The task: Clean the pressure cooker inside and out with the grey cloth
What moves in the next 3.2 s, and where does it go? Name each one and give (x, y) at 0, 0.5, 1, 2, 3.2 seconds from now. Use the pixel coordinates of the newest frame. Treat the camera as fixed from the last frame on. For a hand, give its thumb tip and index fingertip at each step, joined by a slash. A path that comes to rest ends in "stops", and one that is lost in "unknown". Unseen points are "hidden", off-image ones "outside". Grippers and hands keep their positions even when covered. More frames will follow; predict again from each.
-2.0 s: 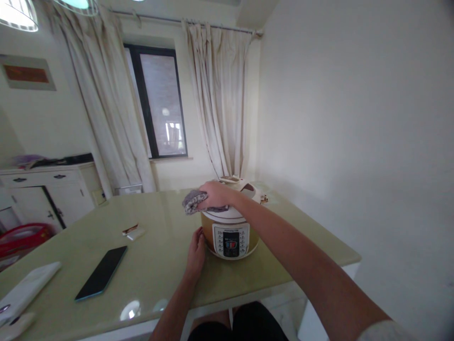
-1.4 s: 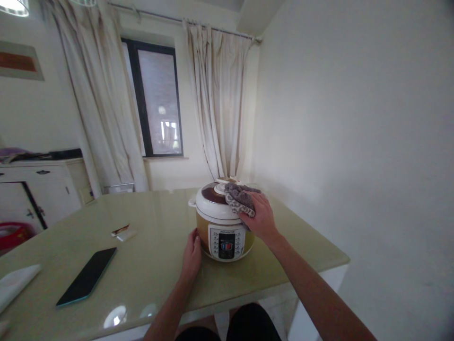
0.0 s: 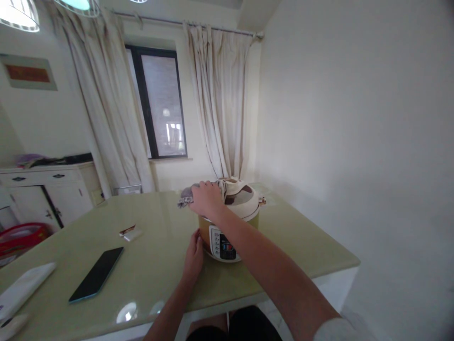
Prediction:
grey cloth: (187, 196) (238, 197) (199, 196) (242, 221) (214, 214)
right hand: (190, 201)/(194, 195) (235, 208)/(238, 194) (197, 205)/(201, 193) (243, 241)/(238, 220) (212, 236)/(210, 214)

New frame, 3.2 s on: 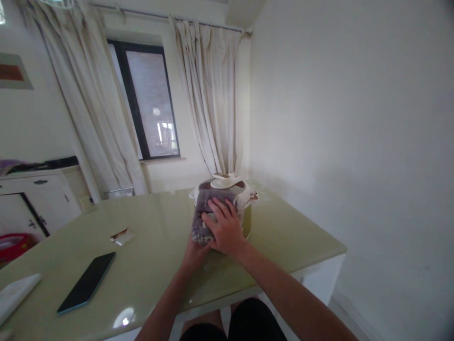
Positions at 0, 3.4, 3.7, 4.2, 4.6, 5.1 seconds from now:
grey cloth: (207, 213) (230, 184) (225, 221) (249, 201) (249, 213) (249, 227)
right hand: (206, 235)/(203, 213) (226, 201)/(226, 185) (228, 238)/(221, 221) (245, 214)/(245, 198) unknown

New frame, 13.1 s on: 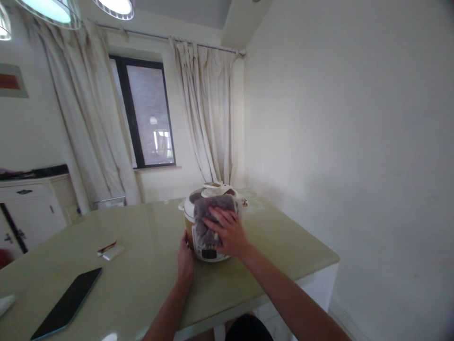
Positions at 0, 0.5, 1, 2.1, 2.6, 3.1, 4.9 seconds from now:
grey cloth: (211, 216) (193, 197) (171, 233) (192, 246) (224, 237) (205, 249) (222, 215)
right hand: (209, 243)/(205, 220) (182, 213)/(188, 202) (172, 242)/(174, 232) (195, 186)/(202, 186) (200, 190)/(196, 188) (196, 189)/(201, 186) (195, 182)/(199, 186)

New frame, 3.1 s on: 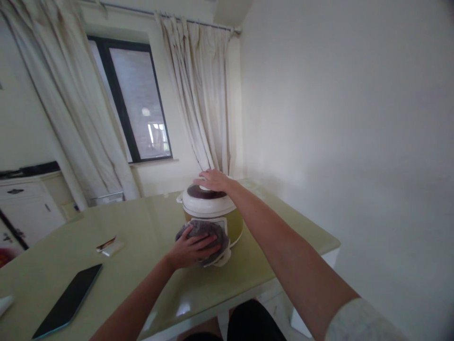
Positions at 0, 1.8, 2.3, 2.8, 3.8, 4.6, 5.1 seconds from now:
grey cloth: (206, 241) (222, 206) (189, 203) (193, 219) (226, 206) (222, 241) (218, 203)
left hand: (204, 251)/(208, 243) (239, 205)/(235, 196) (189, 189)/(190, 191) (196, 219)/(189, 206) (241, 226)/(245, 209) (222, 247)/(235, 245) (237, 202)/(236, 192)

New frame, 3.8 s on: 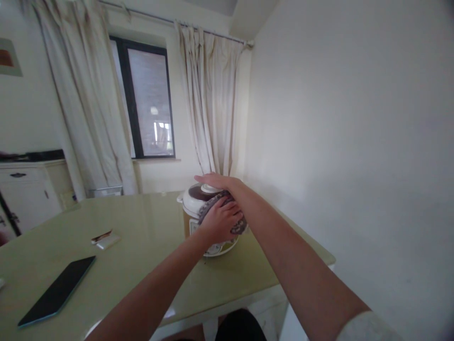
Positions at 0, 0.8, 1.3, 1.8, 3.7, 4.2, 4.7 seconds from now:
grey cloth: (226, 210) (218, 246) (218, 207) (229, 234) (212, 214) (203, 234) (194, 253)
left hand: (239, 233)/(244, 216) (219, 252)/(231, 252) (237, 208)/(237, 197) (238, 249)/(246, 242) (224, 238)/(228, 214) unknown

